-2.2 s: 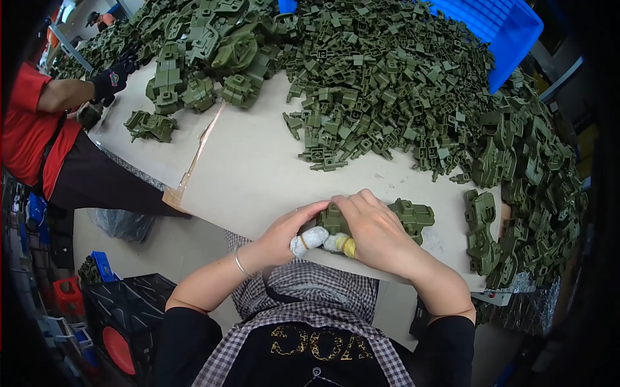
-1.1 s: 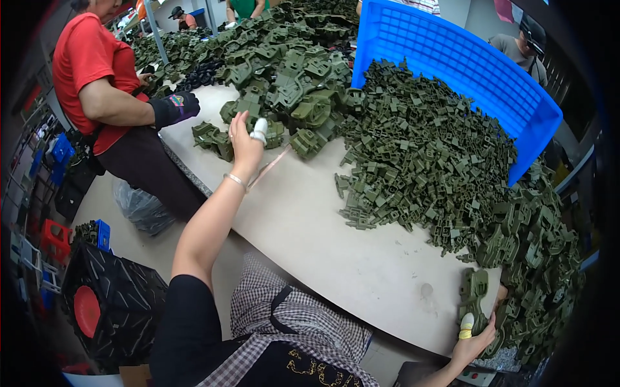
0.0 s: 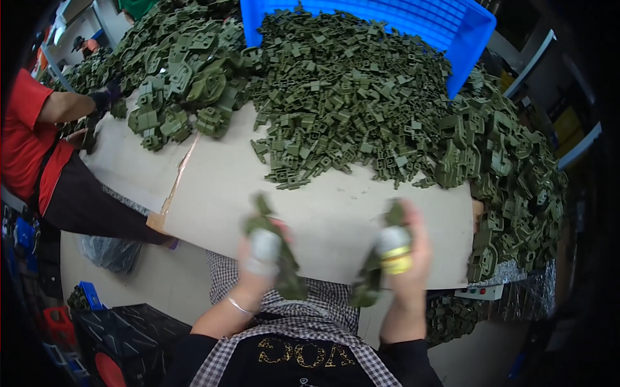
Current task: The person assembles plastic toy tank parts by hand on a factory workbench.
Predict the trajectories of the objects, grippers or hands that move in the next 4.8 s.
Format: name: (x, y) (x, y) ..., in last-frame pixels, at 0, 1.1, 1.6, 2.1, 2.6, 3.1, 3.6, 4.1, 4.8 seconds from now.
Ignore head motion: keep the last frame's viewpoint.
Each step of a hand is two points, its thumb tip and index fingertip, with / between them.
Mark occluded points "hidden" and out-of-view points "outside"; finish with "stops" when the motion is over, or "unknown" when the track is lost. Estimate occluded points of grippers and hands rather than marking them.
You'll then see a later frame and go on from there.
green tank body half shell: (276, 250) (300, 275) (310, 291) (324, 304) (329, 308) (331, 318) (343, 324) (336, 322) (302, 235)
matching green tank body half shell: (378, 256) (440, 213) stops
small green plastic axle piece: hidden (327, 259) hidden hidden hidden hidden hidden hidden (327, 218)
left hand: (272, 234)/(281, 227) (304, 275)/(314, 245) (315, 307)/(312, 258) (315, 332)/(317, 276) (319, 336)/(321, 279) (317, 330)/(323, 302) (324, 343)/(323, 324) (322, 341)/(316, 327) (270, 250)/(300, 255)
right hand: (379, 235)/(404, 202) (340, 273)/(342, 264) (333, 293)/(333, 282) (335, 306)/(335, 292) (347, 313)/(342, 300) (343, 309)/(343, 296) (341, 313)/(341, 299) (338, 316)/(334, 300) (386, 170)/(376, 145)

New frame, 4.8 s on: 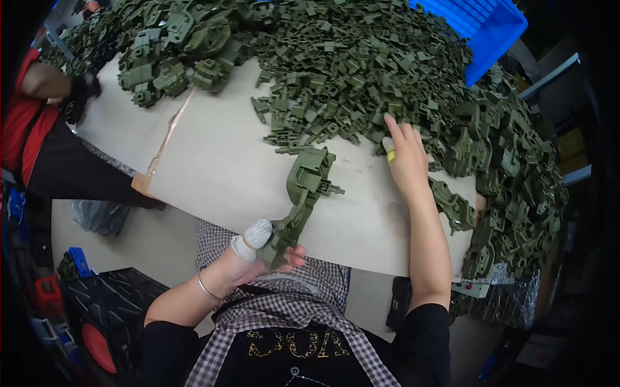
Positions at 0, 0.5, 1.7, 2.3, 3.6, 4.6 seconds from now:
green tank body half shell: (300, 205) (308, 193) (352, 224) (270, 204) (283, 207) (262, 200)
matching green tank body half shell: (452, 204) (452, 204) (452, 204) (452, 204) (310, 221) (282, 197)
small green plastic axle piece: (330, 189) (348, 161) hidden (294, 170) hidden hidden
second small green plastic axle piece: hidden (322, 240) (333, 267) hidden hidden hidden
left hand: (265, 220)/(296, 227) (287, 241)/(301, 218) (326, 264)/(311, 214) (240, 209)/(282, 193) (283, 215)/(299, 186) (274, 200)/(278, 166)
right hand: (397, 146)/(390, 117) (323, 260)/(339, 244) (313, 243)/(314, 219) (439, 224)/(464, 199) (297, 272)/(336, 222) (311, 250)/(342, 200)

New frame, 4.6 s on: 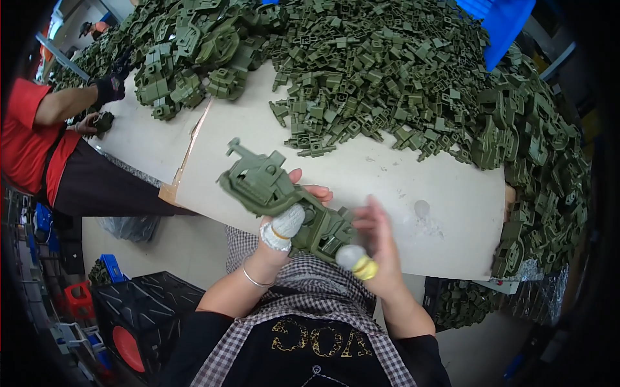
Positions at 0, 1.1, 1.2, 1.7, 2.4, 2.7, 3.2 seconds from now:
green tank body half shell: (286, 205) (347, 213) (351, 209) (358, 205) (348, 214) (198, 83) (163, 74)
matching green tank body half shell: (305, 201) (356, 196) (359, 193) (355, 187) (345, 199) (210, 78) (179, 81)
left hand: (296, 206)/(300, 170) (333, 211)/(352, 181) (325, 206)/(346, 172) (326, 212)/(327, 180) (324, 225)/(331, 188) (177, 107)/(175, 91) (162, 74)/(154, 70)
right hand: (336, 254)/(367, 201) (378, 230)/(381, 185) (384, 229)/(388, 183) (356, 212)/(353, 183) (345, 231)/(347, 186) (418, 218)/(440, 185) (480, 167)/(501, 152)

